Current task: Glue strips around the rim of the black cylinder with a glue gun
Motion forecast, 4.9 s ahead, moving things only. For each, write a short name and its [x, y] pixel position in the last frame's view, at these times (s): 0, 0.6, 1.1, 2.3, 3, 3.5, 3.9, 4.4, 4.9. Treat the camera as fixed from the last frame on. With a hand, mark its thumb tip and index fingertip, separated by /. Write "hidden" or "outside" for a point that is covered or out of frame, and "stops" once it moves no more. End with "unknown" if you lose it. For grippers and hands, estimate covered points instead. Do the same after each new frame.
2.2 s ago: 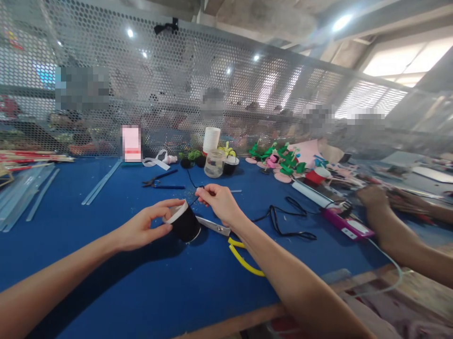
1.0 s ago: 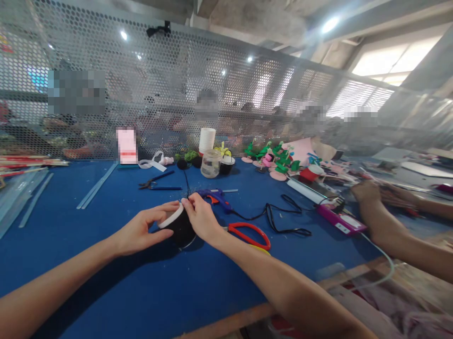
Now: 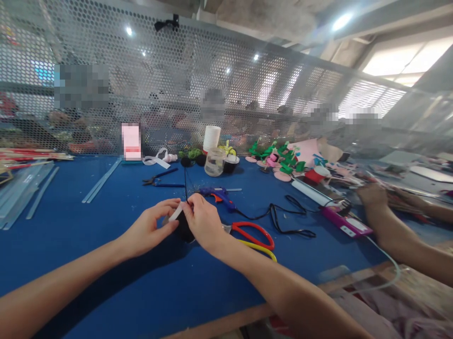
black cylinder with white rim: [183, 222] [191, 228] [195, 238] [185, 220] stops
blue hot glue gun: [222, 196] [222, 196] [222, 196] [219, 187] [218, 200] [212, 214] stops
black yarn strand: [187, 195] [187, 193] [159, 204] [163, 200] stops
left hand: [179, 221]/[177, 225] [181, 227]/[175, 234] [184, 238]/[176, 244] [177, 221]/[171, 226] stops
right hand: [184, 202]/[186, 209] [184, 194]/[185, 197] [149, 181]/[154, 184] [218, 208]/[218, 203] [210, 214]/[211, 215] [207, 223]/[212, 229] stops

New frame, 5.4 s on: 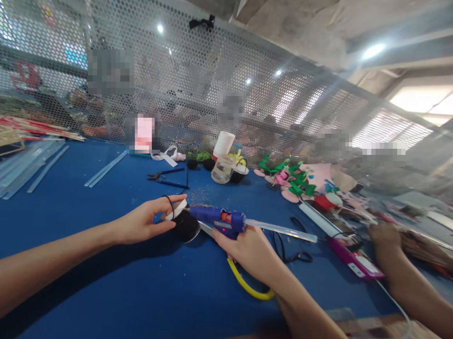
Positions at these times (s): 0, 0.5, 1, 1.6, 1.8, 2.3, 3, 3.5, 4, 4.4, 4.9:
blue hot glue gun: [222, 219] [222, 219] [223, 216] [214, 228] [221, 223] [226, 213] [226, 212] [226, 213] [227, 212] [225, 217] [221, 223]

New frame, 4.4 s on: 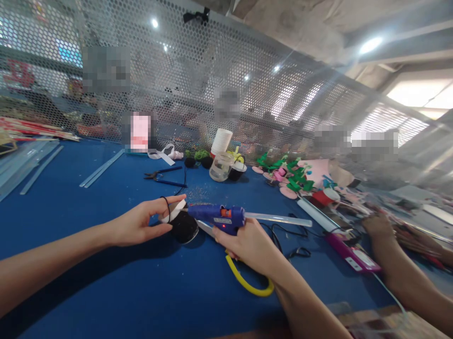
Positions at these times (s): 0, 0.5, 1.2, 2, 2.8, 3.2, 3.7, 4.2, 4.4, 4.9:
blue hot glue gun: [222, 216] [218, 221] [222, 218] [221, 208] [221, 206] [222, 207] [222, 207] [223, 209] [222, 213] [211, 230]
right hand: [214, 227]/[223, 238] [211, 235]/[220, 246] [213, 232]/[221, 240] [214, 220]/[219, 229] [216, 218]/[220, 227] [215, 219]/[221, 230] [216, 220]/[222, 229] [216, 221]/[221, 230] [215, 226]/[223, 237] [211, 239]/[216, 247]

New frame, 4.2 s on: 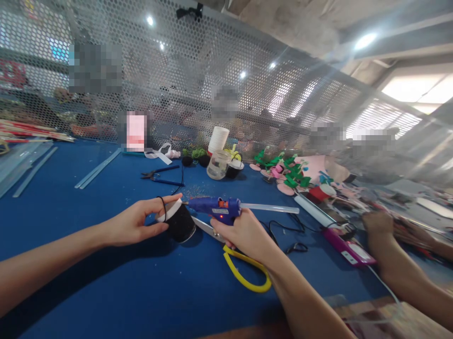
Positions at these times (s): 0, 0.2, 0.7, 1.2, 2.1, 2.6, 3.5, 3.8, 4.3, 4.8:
black cylinder with white rim: [179, 221] [180, 222] [178, 221] [179, 223] [178, 224] [180, 230] [182, 229] [185, 232] [189, 235] [190, 230]
blue hot glue gun: [219, 207] [219, 211] [208, 228] [218, 216] [223, 189] [222, 191] [221, 198] stops
black yarn strand: [163, 201] [163, 200] [164, 201] [164, 201] [165, 203] [168, 210] [198, 204] [198, 206] [195, 199] [197, 196]
left hand: [167, 224]/[159, 226] [168, 224]/[160, 226] [169, 223]/[161, 227] [168, 224]/[161, 227] [167, 228]/[161, 233] [168, 238]/[174, 242] [173, 228]/[167, 233] [175, 232]/[171, 237] [175, 234]/[168, 243] [177, 236]/[175, 238]
right hand: [212, 220]/[218, 229] [212, 225]/[220, 235] [208, 237]/[213, 245] [211, 227]/[218, 238] [217, 191]/[220, 202] [194, 186]/[198, 199] [199, 194]/[202, 203] [200, 195]/[203, 204] [197, 199]/[198, 210] [200, 199]/[201, 210]

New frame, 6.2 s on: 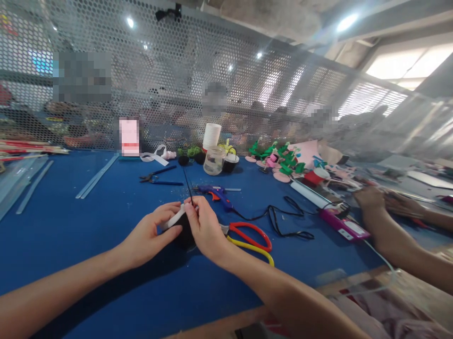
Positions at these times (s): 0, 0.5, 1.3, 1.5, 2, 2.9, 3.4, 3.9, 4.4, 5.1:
black cylinder with white rim: [183, 227] [183, 227] [183, 222] [182, 223] [186, 224] [185, 220] stops
blue hot glue gun: [218, 193] [218, 193] [218, 193] [218, 193] [221, 190] [226, 184] [213, 205] [210, 211] [210, 211] [214, 208]
black yarn strand: [191, 197] [192, 196] [190, 196] [187, 197] [175, 194] stops
left hand: [183, 227]/[184, 229] [182, 229]/[189, 225] [181, 227]/[185, 222] [182, 225]/[181, 224] [178, 221]/[176, 228] [175, 220]/[171, 227] [173, 215]/[175, 220] [173, 215]/[174, 221] [173, 216]/[173, 222] [173, 218]/[170, 226]
right hand: [189, 204]/[186, 207] [189, 204]/[187, 208] [188, 205]/[187, 206] [185, 207]/[187, 212] [197, 191]/[193, 193] [217, 194]/[219, 198] [206, 215]/[208, 222] [206, 221]/[200, 222] [205, 222]/[200, 221] [209, 218]/[210, 223]

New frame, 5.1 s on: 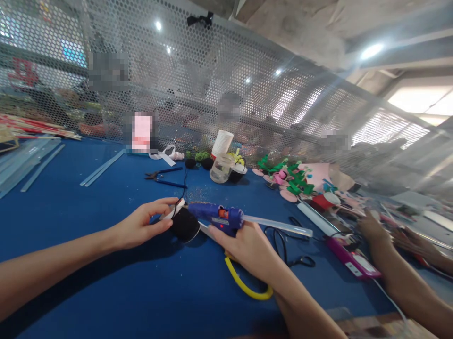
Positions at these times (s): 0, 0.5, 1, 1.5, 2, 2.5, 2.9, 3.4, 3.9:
blue hot glue gun: [220, 217] [221, 216] [220, 216] [222, 214] [217, 221] [213, 226] [215, 223] [222, 214] [224, 211]
right hand: [212, 225]/[212, 232] [212, 226]/[216, 235] [211, 226]/[214, 234] [213, 224]/[212, 229] [209, 230]/[207, 234] [208, 233]/[206, 238] [210, 231]/[207, 234] [211, 227]/[216, 235] [213, 223]/[213, 227]

